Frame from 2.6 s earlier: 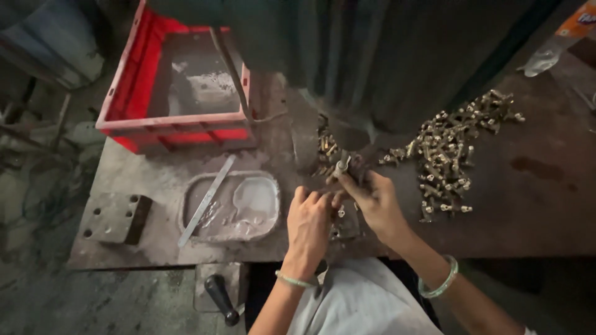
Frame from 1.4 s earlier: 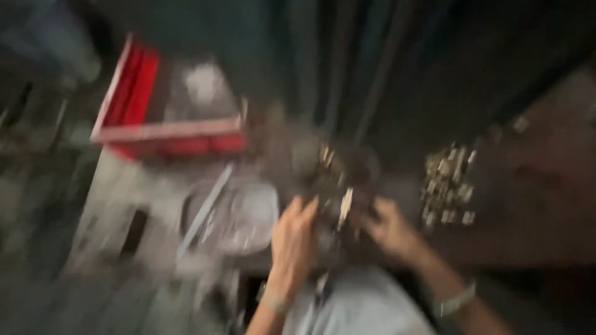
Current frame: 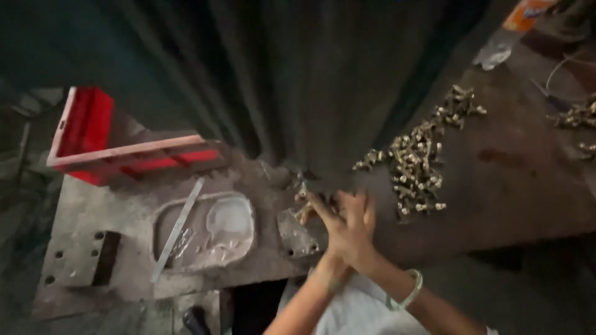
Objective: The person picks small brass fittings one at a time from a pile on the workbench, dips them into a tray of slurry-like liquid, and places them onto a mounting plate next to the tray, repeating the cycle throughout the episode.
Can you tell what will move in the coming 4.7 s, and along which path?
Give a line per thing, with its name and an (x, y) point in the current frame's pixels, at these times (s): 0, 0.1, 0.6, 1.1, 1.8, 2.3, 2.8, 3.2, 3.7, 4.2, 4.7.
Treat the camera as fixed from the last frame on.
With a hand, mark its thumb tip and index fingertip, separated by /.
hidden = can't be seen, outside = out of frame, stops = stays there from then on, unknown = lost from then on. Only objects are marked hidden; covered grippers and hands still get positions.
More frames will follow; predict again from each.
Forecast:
dark clamping pliers: (321, 201) (321, 200) (331, 186) (331, 184) (332, 189) (327, 192) (327, 189) (326, 189) (326, 190) (329, 189) (331, 194)
brass fitting: (302, 193) (300, 196) (310, 199) (308, 190) (313, 182) (310, 187) (311, 186) (310, 186) (309, 186) (312, 187) (311, 191)
brass fitting: (302, 215) (302, 215) (302, 215) (302, 215) (302, 215) (302, 215) (302, 215) (302, 215) (295, 221) (287, 242) (264, 224)
brass fitting: hidden hidden (359, 270) (322, 240) (304, 235) stops
small metal tube: hidden hidden hidden hidden hidden hidden (294, 251) (304, 244) hidden hidden hidden
left hand: (359, 242)/(356, 229) (366, 242)/(364, 232) (359, 265)/(365, 257) (325, 257)/(331, 230) (325, 268)/(329, 258) (242, 244)/(243, 235) (286, 262)/(283, 253) (306, 255)/(300, 249) (305, 226)/(295, 211) (293, 251)/(287, 235) (275, 242)/(254, 216)
right hand: (317, 189)/(326, 175) (318, 191)/(333, 176) (319, 198)/(310, 196) (318, 200)/(305, 193) (316, 198)/(309, 197) (314, 198)/(304, 194) (314, 198)/(306, 196) (315, 196)/(307, 194) (316, 197)/(308, 192) (318, 198)/(310, 198) (316, 201)/(307, 200)

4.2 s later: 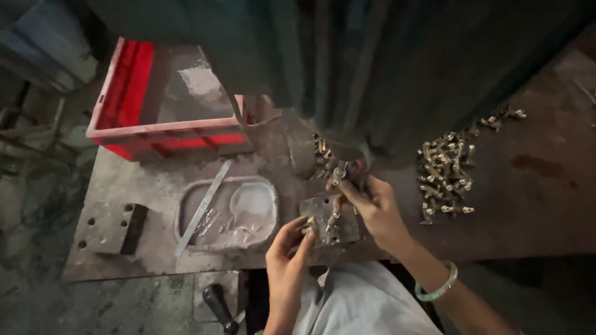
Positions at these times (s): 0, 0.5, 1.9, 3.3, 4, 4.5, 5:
dark clamping pliers: (356, 177) (356, 182) (364, 186) (357, 179) (352, 177) (356, 184) (355, 179)
brass fitting: (308, 226) (295, 202) (344, 180) (328, 181) (329, 177) (340, 177) (342, 173)
left hand: (314, 236)/(307, 219) (302, 222)/(283, 195) (341, 194)/(328, 174) (364, 218)/(366, 212) (379, 221)/(374, 215) (267, 243)/(275, 223) (259, 226)/(259, 219)
right hand: (344, 185)/(335, 184) (341, 188)/(332, 186) (349, 199)/(341, 193) (346, 191)/(337, 187) (342, 188)/(332, 187) stops

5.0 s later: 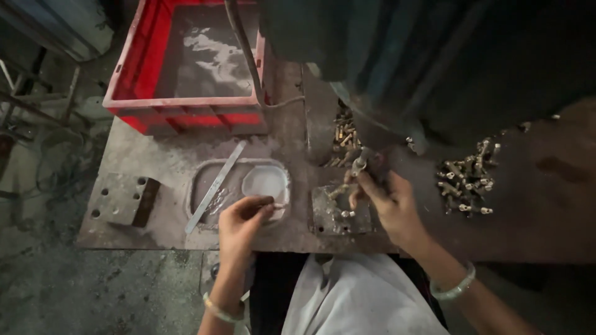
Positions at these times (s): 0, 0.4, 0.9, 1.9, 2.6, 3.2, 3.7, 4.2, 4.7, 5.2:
dark clamping pliers: (376, 169) (373, 166) (379, 165) (378, 168) (371, 206) (364, 210) (378, 168) (372, 176) (382, 167) (379, 166)
brass fitting: (359, 163) (358, 159) (361, 159) (360, 161) (354, 193) hidden hidden hidden hidden hidden
brass fitting: (337, 192) (337, 192) (337, 192) (324, 215) (326, 203) (350, 205) (353, 161) (341, 180) (351, 172) (354, 165)
brass fitting: hidden hidden hidden hidden hidden hidden hidden hidden (408, 242) (379, 227)
small metal tube: (277, 206) (325, 224) (337, 225) hidden hidden hidden hidden hidden hidden hidden
left hand: (271, 210)/(271, 203) (320, 235)/(315, 226) (332, 233)/(325, 222) (325, 226)/(321, 208) (338, 216)/(336, 199) (345, 215)/(339, 198) (356, 214)/(355, 196) (426, 174)/(420, 166) (394, 252)/(396, 233) (352, 227)/(355, 208)
right hand: (364, 175)/(354, 175) (360, 174)/(352, 176) (361, 174)/(354, 173) (364, 173)/(353, 173) (365, 213)/(364, 209) (366, 220)/(365, 211) (362, 178)/(356, 179) (356, 183)/(352, 179) (365, 179)/(353, 176) (366, 178)/(354, 171)

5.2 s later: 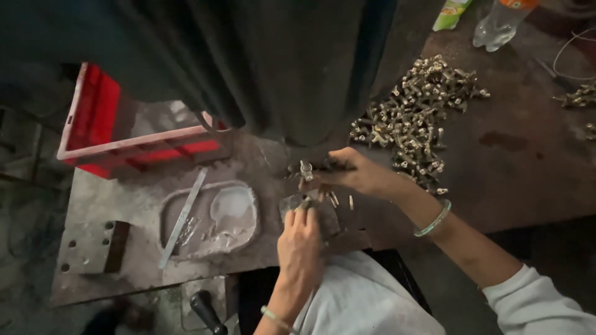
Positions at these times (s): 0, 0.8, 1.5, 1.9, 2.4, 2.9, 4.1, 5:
dark clamping pliers: (328, 167) (326, 169) (323, 168) (326, 169) (325, 169) (326, 168) (322, 206) (317, 184)
brass fitting: (306, 170) (310, 166) (307, 164) (310, 164) (308, 166) (308, 165) (176, 117) hidden
brass fitting: (304, 202) (304, 202) (304, 202) (304, 202) (290, 214) (279, 224) hidden (295, 174)
brass fitting: (335, 222) (293, 207) stops
left hand: (318, 229)/(318, 210) (236, 236)/(239, 223) (291, 246)/(288, 238) (307, 236)/(301, 231) (299, 211)/(295, 194) (289, 234)/(285, 219) (213, 207)/(211, 191) (362, 209)/(363, 188)
right hand: (318, 181)/(306, 175) (311, 179)/(305, 180) (311, 177)/(303, 177) (313, 177)/(305, 176) (313, 174)/(305, 173) (313, 175)/(304, 177) (343, 226)/(334, 217) (312, 187)/(310, 178)

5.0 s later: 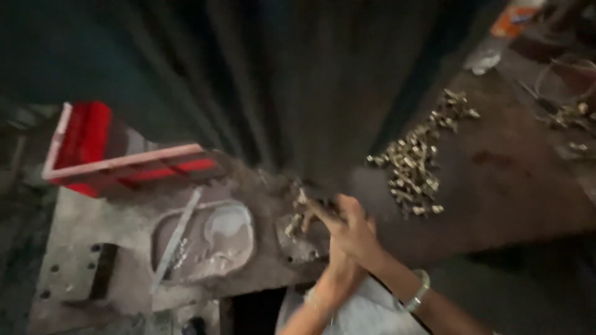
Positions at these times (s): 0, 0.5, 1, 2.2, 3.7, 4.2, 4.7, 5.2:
dark clamping pliers: (320, 205) (325, 197) (333, 187) (327, 190) (332, 191) (331, 192) (329, 192) (334, 216)
brass fitting: (302, 196) (310, 192) (311, 193) (312, 187) (316, 187) (313, 188) (311, 188) (318, 212)
brass fitting: (293, 224) (293, 224) (293, 224) (293, 224) (294, 225) (288, 238) (276, 234) (288, 220)
brass fitting: hidden (374, 216) (335, 233) (312, 239) stops
left hand: (364, 229)/(365, 208) (373, 228)/(367, 219) (334, 258)/(337, 235) (235, 251)/(237, 238) (298, 238)/(289, 227) (294, 246)/(290, 233) (286, 246)/(272, 224) (295, 229)/(295, 209)
right hand: (315, 207)/(313, 198) (319, 200)/(326, 190) (318, 199)/(306, 196) (315, 198)/(306, 197) (317, 198)/(310, 198) (316, 199)/(310, 199) (317, 197)/(311, 199) (329, 231)/(323, 223)

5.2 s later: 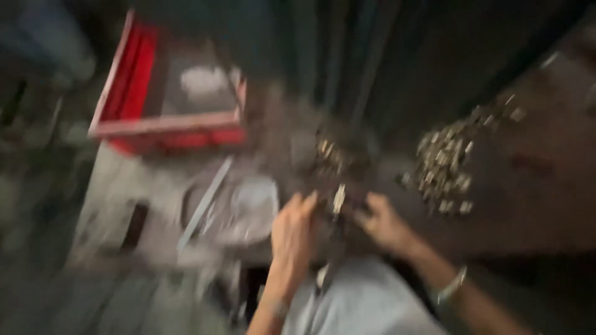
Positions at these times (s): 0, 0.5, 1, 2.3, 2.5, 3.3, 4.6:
dark clamping pliers: (355, 205) (346, 209) (360, 185) (356, 178) stops
brass fitting: (339, 199) (192, 99) hidden hidden hidden hidden hidden
brass fitting: (318, 201) (330, 189) (342, 177) (333, 186) (334, 181) (335, 173) (335, 174)
brass fitting: hidden hidden hidden (350, 227) (330, 220) stops
left hand: (317, 213)/(319, 193) (234, 194)/(231, 174) (339, 192)/(325, 169) (348, 241)/(357, 221) (333, 244)/(333, 216) (289, 251)/(292, 239) (328, 239)/(321, 235)
right hand: (348, 219)/(343, 210) (364, 233)/(356, 228) (344, 194)/(337, 181) (343, 192)/(334, 186) (344, 189)/(331, 184) (338, 186)/(330, 181) (337, 185)/(329, 184)

